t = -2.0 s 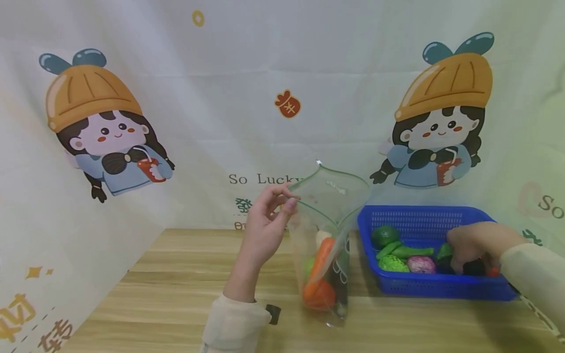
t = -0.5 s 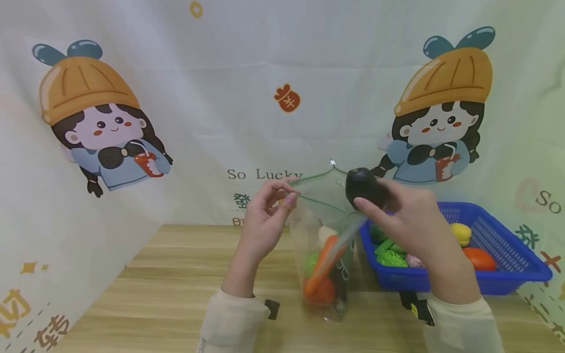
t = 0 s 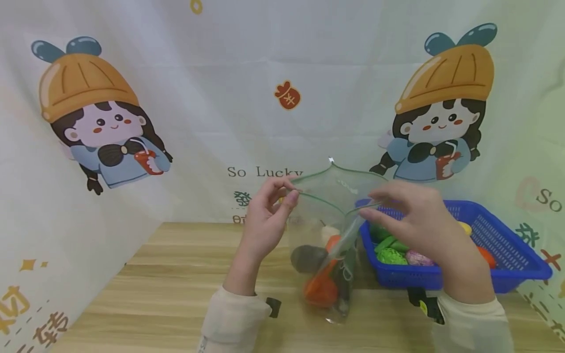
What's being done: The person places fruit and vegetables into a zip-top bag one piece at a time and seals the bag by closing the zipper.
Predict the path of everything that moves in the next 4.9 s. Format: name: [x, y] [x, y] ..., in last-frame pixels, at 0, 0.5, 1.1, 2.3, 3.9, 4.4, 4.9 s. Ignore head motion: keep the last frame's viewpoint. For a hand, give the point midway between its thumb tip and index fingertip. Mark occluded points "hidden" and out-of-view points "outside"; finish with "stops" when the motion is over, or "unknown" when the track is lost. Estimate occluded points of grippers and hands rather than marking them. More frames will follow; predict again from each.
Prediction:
dark avocado: [309, 259] [321, 266] [316, 271] [298, 268] stops
long green pepper: [399, 243] [399, 243] [399, 243] hidden hidden hidden [423, 214]
left hand: [288, 192] [293, 192] [289, 181] [281, 184] [290, 192] [331, 227] [321, 211]
right hand: [353, 204] [361, 201] [368, 199] [349, 198] unknown

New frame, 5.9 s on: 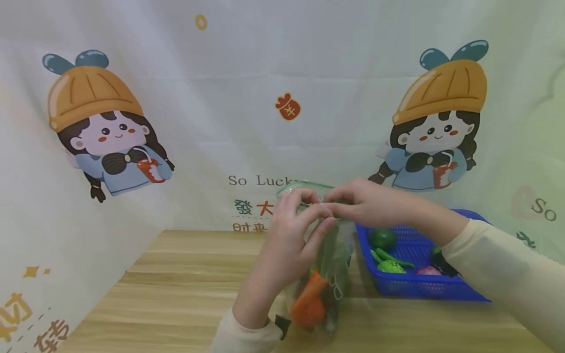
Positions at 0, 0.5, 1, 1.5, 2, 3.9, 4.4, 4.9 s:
long green pepper: [330, 247] [325, 263] [330, 273] [335, 270] [333, 266] [339, 277] [342, 279] [345, 282]
left hand: [324, 218] [323, 216] [295, 217] [296, 213] [290, 208] [287, 206] [280, 200] [288, 197]
right hand: [315, 213] [321, 217] [336, 240] [318, 262] [319, 244] [334, 216] [335, 199] [330, 203]

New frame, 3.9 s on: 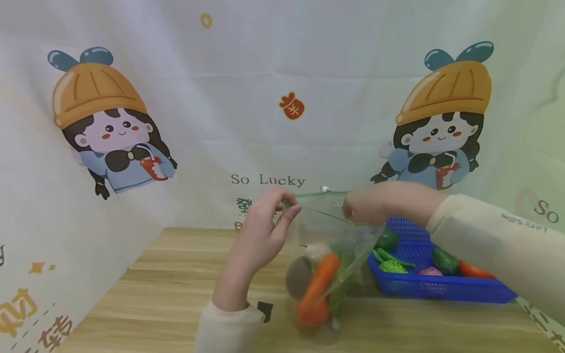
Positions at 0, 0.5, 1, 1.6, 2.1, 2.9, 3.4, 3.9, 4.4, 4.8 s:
clear zip-top bag: [327, 261] [326, 257] [332, 258] [327, 250] [324, 247] stops
green bell pepper: [445, 261] [445, 261] [445, 261] [445, 261] [445, 261] [445, 261] [450, 260] [439, 236] [396, 166] [342, 159]
right hand: [337, 215] [338, 199] [333, 202] [320, 179] [323, 175] unknown

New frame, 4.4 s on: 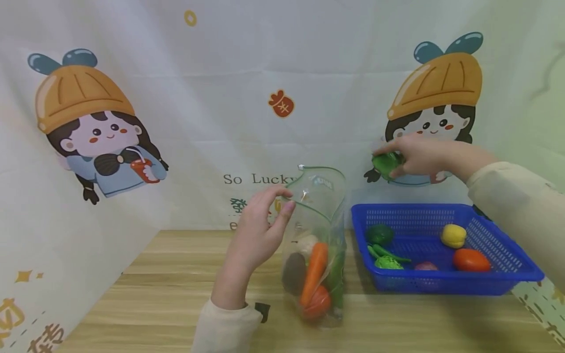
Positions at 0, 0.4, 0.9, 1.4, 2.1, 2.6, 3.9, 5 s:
green bell pepper: [387, 163] [329, 158] [320, 216] [297, 277] stops
round dark green lime: [380, 235] [380, 235] [380, 235] [380, 235] [380, 235] [379, 234] [372, 185] [310, 247]
left hand: [287, 198] [288, 198] [284, 200] [276, 198] [276, 197] [276, 196] [275, 199] [284, 202]
right hand: [367, 168] [317, 160] [307, 207] [314, 212] [347, 173] [365, 226] [355, 182] [339, 186]

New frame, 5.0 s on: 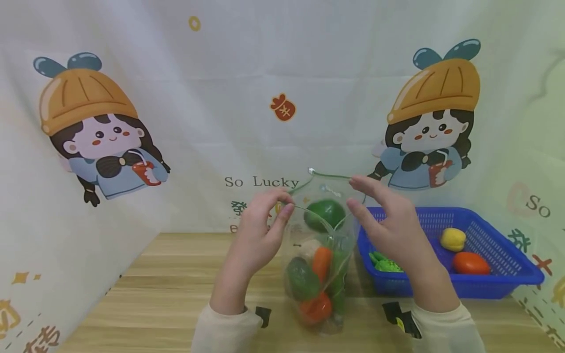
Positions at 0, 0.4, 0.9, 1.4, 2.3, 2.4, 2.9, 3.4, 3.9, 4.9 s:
small light green cabbage: [388, 266] [388, 266] [388, 266] [388, 266] [392, 263] [392, 263] [373, 169] [328, 195] [323, 270] [323, 270]
right hand: [340, 188] [337, 211] [336, 222] [353, 189] unknown

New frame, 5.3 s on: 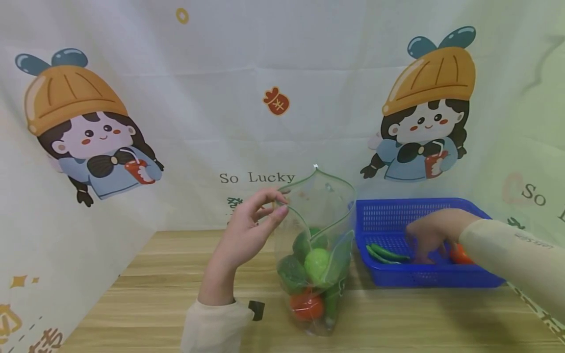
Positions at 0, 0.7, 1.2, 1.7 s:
purple onion: [422, 260] [424, 258] [398, 193] [325, 170]
right hand: [399, 252] [398, 257] [377, 194] [312, 174]

